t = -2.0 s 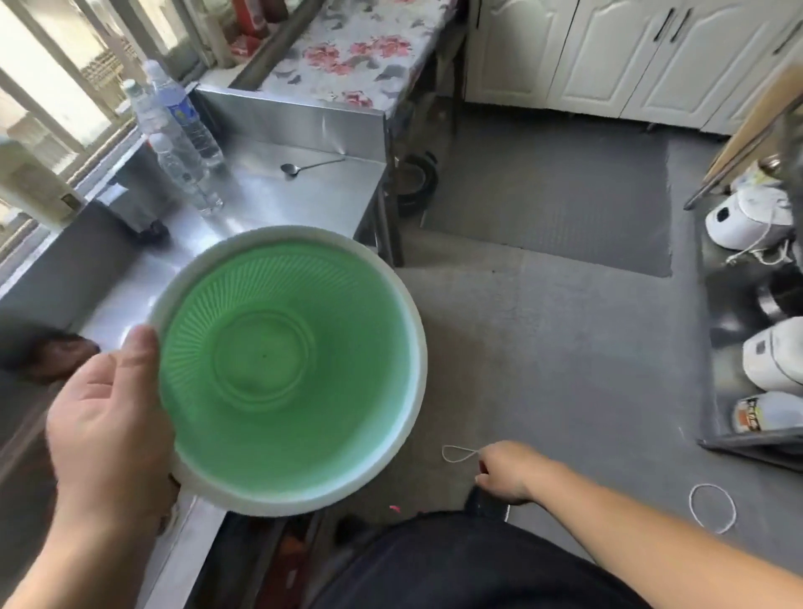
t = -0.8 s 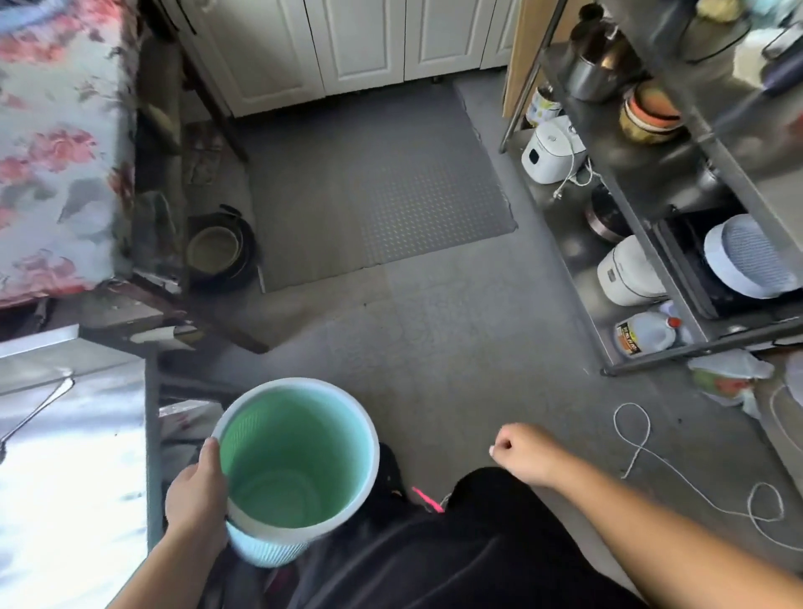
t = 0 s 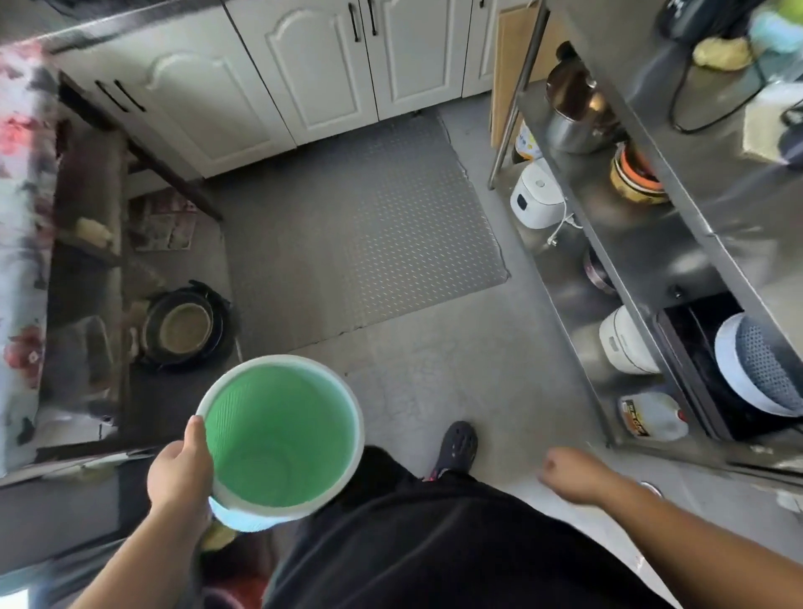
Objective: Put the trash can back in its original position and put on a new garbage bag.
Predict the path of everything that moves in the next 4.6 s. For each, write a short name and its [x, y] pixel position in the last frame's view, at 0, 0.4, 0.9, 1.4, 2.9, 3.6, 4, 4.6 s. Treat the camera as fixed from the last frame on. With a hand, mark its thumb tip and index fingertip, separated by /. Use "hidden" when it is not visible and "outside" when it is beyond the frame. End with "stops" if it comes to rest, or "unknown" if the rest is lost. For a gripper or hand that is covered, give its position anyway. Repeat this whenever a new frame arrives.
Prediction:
green plastic trash can: [279, 439] [301, 325] [315, 167] [360, 38] [444, 131] [444, 140] stops
left hand: [191, 418]/[211, 458] [231, 304]/[249, 341] [262, 141]/[274, 180] [305, 18]/[314, 58] [411, 120]/[415, 131] [407, 135]/[405, 143] [399, 104]/[393, 109] [379, 35]/[373, 43]
right hand: [538, 471]/[553, 480] [488, 296]/[506, 300] [528, 219]/[537, 219] [520, 81]/[528, 72] [446, 163]/[449, 166] [447, 156]/[451, 155] [446, 102]/[450, 105] [483, 52]/[484, 59]

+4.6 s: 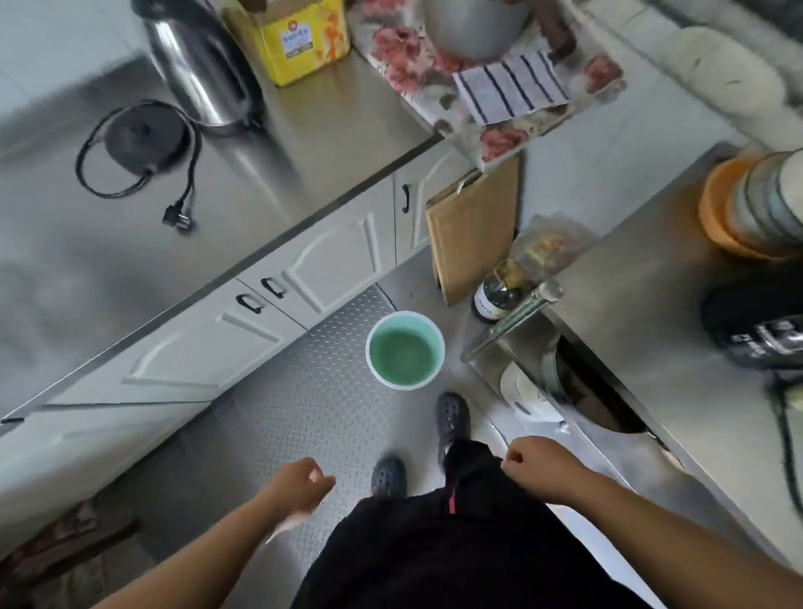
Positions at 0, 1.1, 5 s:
pale green printed plastic bag: hidden outside [561, 512]
left hand: [333, 471]/[326, 481] outside outside
right hand: [507, 463]/[515, 476] outside [572, 505]/[576, 512]

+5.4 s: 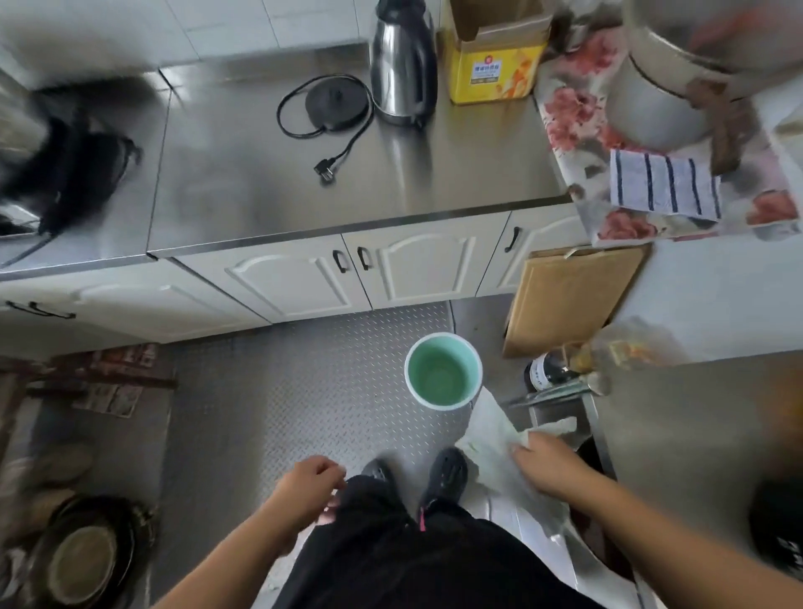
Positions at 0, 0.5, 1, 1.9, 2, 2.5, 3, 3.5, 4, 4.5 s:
pale green printed plastic bag: [508, 458] [434, 332] [413, 305] [405, 297] [395, 273] [413, 294] [443, 311] [444, 281] [440, 294] [416, 279]
left hand: [338, 478]/[343, 486] [397, 301]/[408, 369] [351, 310]/[377, 306] [341, 246]/[360, 248] [358, 234]/[377, 236] [435, 333]/[450, 342] [433, 334]/[437, 340] [448, 214]/[436, 217] [422, 244]/[427, 255] [354, 243]/[370, 247]
right hand: [511, 445]/[515, 465] [440, 358]/[437, 357] [456, 284]/[445, 298] [493, 313]/[487, 350] [491, 307]/[497, 337] [428, 276]/[418, 309] [450, 301]/[449, 303] [409, 254]/[416, 274] [418, 247]/[437, 284] [475, 246]/[460, 261]

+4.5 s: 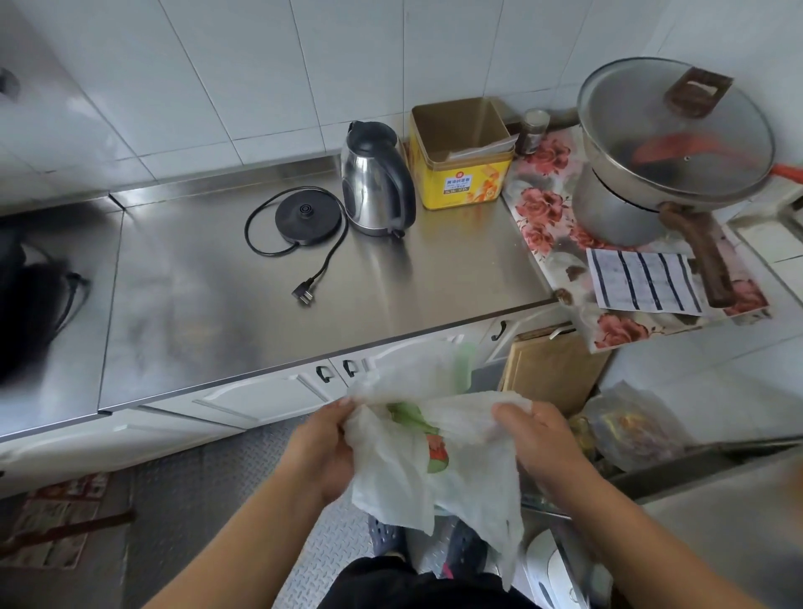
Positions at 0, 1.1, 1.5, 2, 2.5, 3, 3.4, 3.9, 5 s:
pale green printed plastic bag: [433, 452] [292, 461] [264, 449] [305, 445] [399, 450] [444, 453] [452, 438] [434, 453] [488, 471]
left hand: [355, 407]/[373, 406] [290, 410]/[330, 408] [211, 407]/[240, 407] [222, 368]/[235, 368] [390, 365]/[387, 368] [456, 420]/[441, 426] [403, 386]/[429, 387] [350, 443]/[342, 431] [424, 482]/[418, 491]
right hand: [495, 411]/[483, 433] [355, 441]/[319, 407] [314, 446]/[297, 399] [377, 407]/[368, 413] [437, 398]/[434, 392] [426, 440]/[443, 440] [462, 419]/[466, 418] [531, 408]/[555, 422] [525, 449]/[524, 436]

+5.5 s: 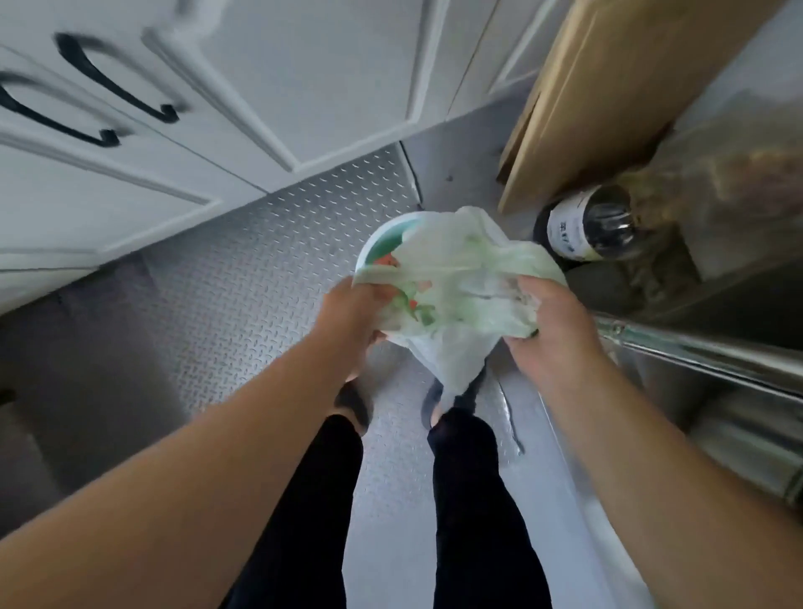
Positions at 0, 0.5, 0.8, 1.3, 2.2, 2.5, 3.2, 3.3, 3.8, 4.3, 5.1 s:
pale green printed plastic bag: [454, 295] [421, 288] [413, 282] [407, 298] [421, 272] [419, 295] [420, 304] [420, 308] [415, 299] [420, 292] [422, 276]
left hand: [382, 291]/[391, 278] [369, 285]/[375, 296] [378, 265]/[384, 281] [310, 276]/[321, 282] [367, 265]/[385, 263] [350, 323]/[353, 305] [337, 313]/[350, 327] [342, 314]/[350, 331] [339, 295]/[344, 286] [407, 304]/[409, 286] [385, 214]/[387, 217]
right hand: [509, 284]/[500, 272] [450, 318]/[455, 313] [442, 296]/[447, 301] [497, 308]/[512, 313] [462, 309]/[465, 297] [477, 326]/[489, 328] [479, 344]/[481, 340] [477, 342]/[479, 343] [482, 313]/[475, 309] [472, 307]/[482, 281] [491, 233]/[486, 228]

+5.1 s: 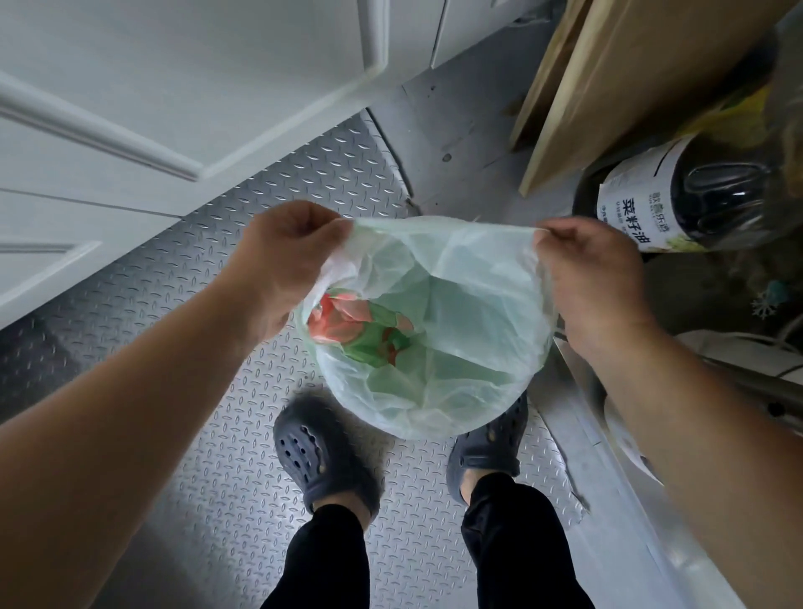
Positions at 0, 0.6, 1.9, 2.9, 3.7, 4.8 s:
pale green printed plastic bag: [427, 326] [424, 310] [433, 338] [437, 331] [436, 330] [440, 334]
left hand: [348, 229]/[350, 236] [337, 216]/[345, 227] [329, 348]/[336, 350] [427, 371]/[446, 370] [400, 293]/[416, 297] [452, 308]/[455, 319]
right hand: [536, 236]/[525, 229] [484, 200]/[483, 198] [525, 366]/[519, 353] [444, 378]/[435, 375] [444, 303]/[444, 307] [441, 361]/[445, 364]

